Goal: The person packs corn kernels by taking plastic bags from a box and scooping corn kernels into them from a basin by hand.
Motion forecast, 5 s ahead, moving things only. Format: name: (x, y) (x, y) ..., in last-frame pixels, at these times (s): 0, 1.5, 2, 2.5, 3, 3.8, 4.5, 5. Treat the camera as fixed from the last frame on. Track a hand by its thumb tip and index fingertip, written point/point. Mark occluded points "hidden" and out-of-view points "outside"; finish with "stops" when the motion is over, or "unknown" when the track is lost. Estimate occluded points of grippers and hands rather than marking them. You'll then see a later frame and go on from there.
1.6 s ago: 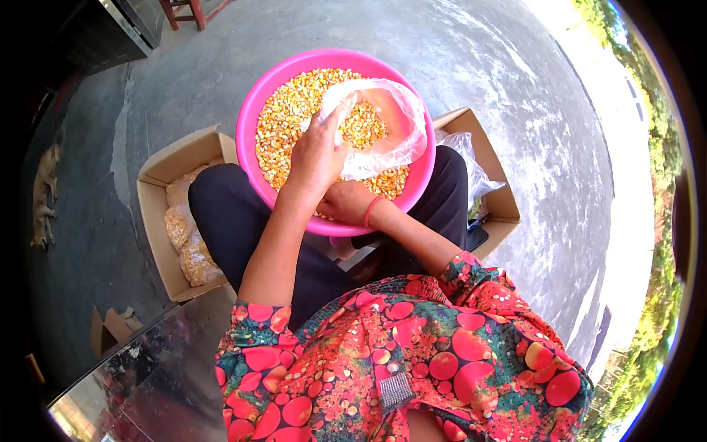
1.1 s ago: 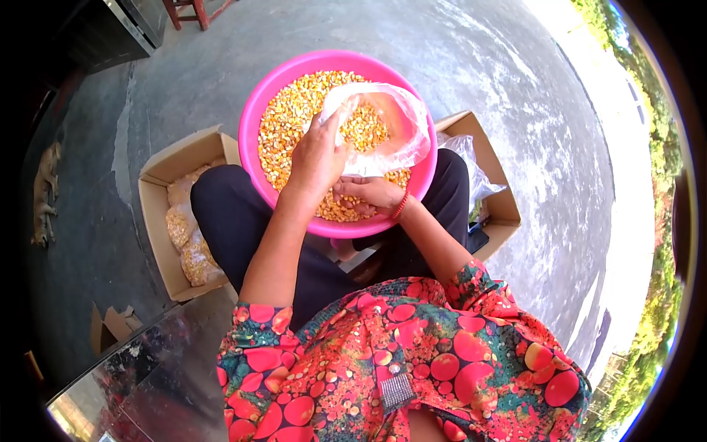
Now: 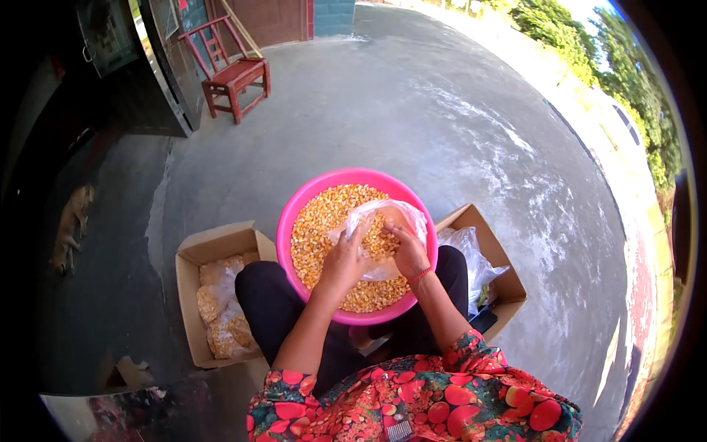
right hand: (391, 229)/(385, 223) (359, 282)/(361, 291) (393, 210)/(385, 212) (376, 274)/(373, 280) (361, 298)/(368, 294) (397, 224)/(393, 234) (387, 281)/(386, 279) (358, 291)/(358, 290)

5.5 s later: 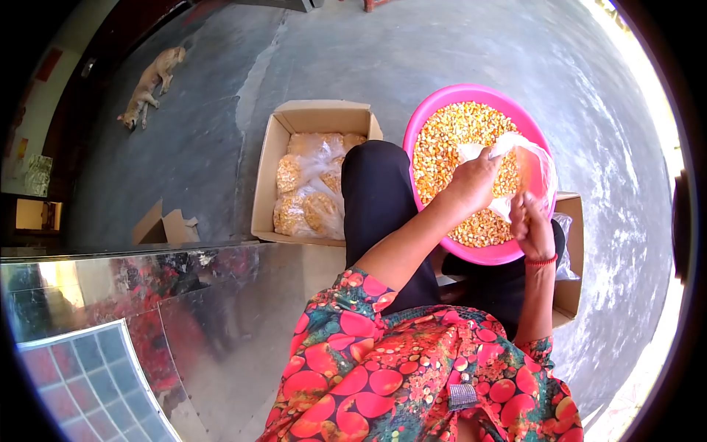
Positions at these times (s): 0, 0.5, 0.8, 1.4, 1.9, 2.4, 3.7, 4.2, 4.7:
left hand: (486, 181)/(509, 149) (486, 181)/(511, 148) (488, 181)/(499, 148) (483, 177)/(511, 145) (502, 194)/(507, 146) (484, 184)/(495, 152) (492, 172)/(506, 147) (485, 175)/(492, 151) (486, 176)/(497, 146)
right hand: (525, 194)/(520, 205) (538, 175)/(526, 174) (466, 223)/(462, 210) (474, 213)/(467, 223) (535, 163)/(527, 159) (470, 219)/(467, 206) (514, 173)/(508, 185) (501, 200)/(493, 210) (451, 223)/(453, 218)

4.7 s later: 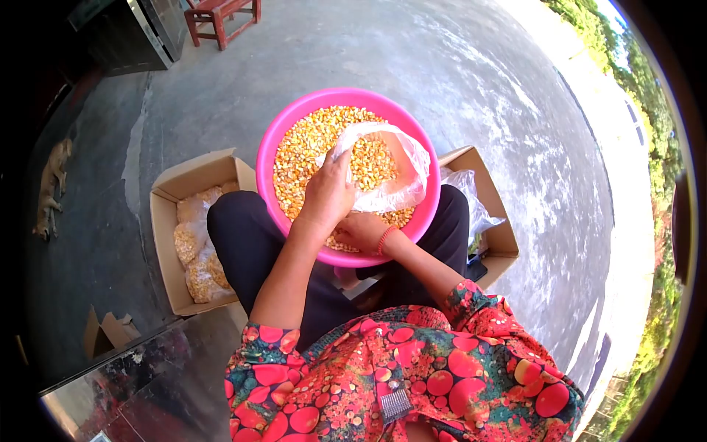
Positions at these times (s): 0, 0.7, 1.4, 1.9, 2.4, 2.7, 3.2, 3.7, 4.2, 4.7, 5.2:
right hand: (338, 234)/(340, 229) (384, 185)/(379, 197) (364, 215)/(355, 215) (341, 241)/(342, 238) (357, 218)/(353, 229) (385, 146)/(378, 157) (395, 151)/(386, 146) (349, 234)/(343, 227) (346, 222)/(346, 235) (399, 140)/(391, 137) (358, 236)/(347, 239)

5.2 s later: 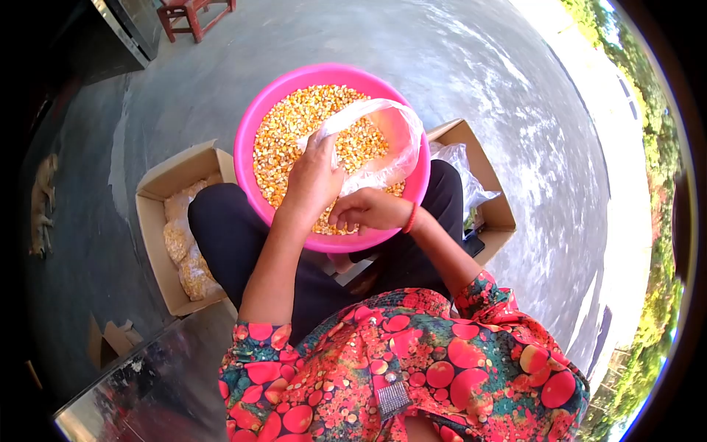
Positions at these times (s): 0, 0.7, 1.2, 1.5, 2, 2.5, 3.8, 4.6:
clear plastic bag: (370, 144) (368, 150) (347, 157) (353, 163) (361, 161) (355, 153) (351, 153) (347, 149)
left hand: (337, 165)/(332, 130) (338, 179)/(325, 136) (319, 188)/(311, 156) (332, 190)/(325, 157) (317, 167)/(314, 157) (315, 152)/(312, 148) (302, 162)/(303, 144) (306, 163)/(305, 143)
right hand: (346, 220)/(334, 225) (318, 217)/(315, 215) (352, 212)/(348, 217) (364, 139)/(353, 141) (331, 233)/(322, 227) (324, 225)/(324, 222) (330, 222)/(326, 215) (344, 182)/(338, 190)

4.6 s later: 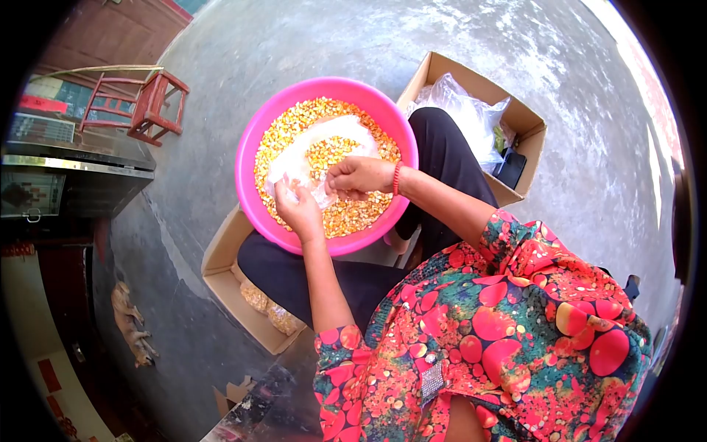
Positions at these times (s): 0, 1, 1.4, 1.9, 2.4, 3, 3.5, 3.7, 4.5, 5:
clear plastic bag: (321, 157) (320, 161) (336, 161) (340, 161) (332, 158) (316, 156) (333, 161) (331, 163) (322, 162) (311, 168)
left hand: (297, 189)/(286, 175) (296, 181)/(281, 175) (307, 183)/(290, 169) (305, 182)/(307, 173) (307, 186)/(299, 181) (298, 182)/(286, 173) (299, 184)/(291, 178) (302, 183)/(292, 179) (309, 182)/(293, 167) (274, 200)/(274, 185)
right hand: (331, 186)/(331, 195) (367, 154)/(358, 150) (359, 227)/(350, 229) (345, 224)/(343, 219) (327, 205)/(334, 218) (319, 192)/(318, 202) (350, 227)/(346, 222) (343, 217)/(344, 220) (344, 153)/(330, 138) (355, 150)/(345, 132)

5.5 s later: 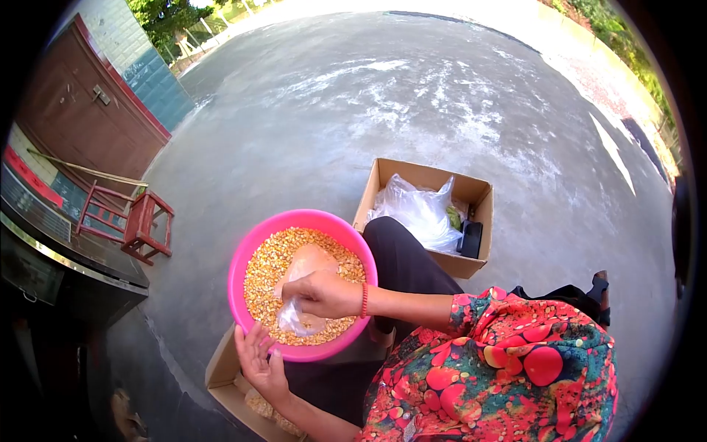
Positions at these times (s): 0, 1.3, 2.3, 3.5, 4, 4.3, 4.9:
clear plastic bag: (306, 287) (268, 335) (221, 419) hidden hidden hidden hidden
left hand: (281, 349)/(243, 326) (294, 304)/(299, 295) (213, 406)/(216, 405) (205, 333)/(198, 325) (286, 303)/(285, 291) (286, 307)/(287, 298) (289, 304)/(289, 297)
right hand: (299, 304)/(289, 302) (281, 317)/(267, 308) (335, 295)/(332, 296) (337, 313)/(335, 312) (383, 197)/(379, 198) (432, 208)/(428, 204) (447, 206)/(442, 208)

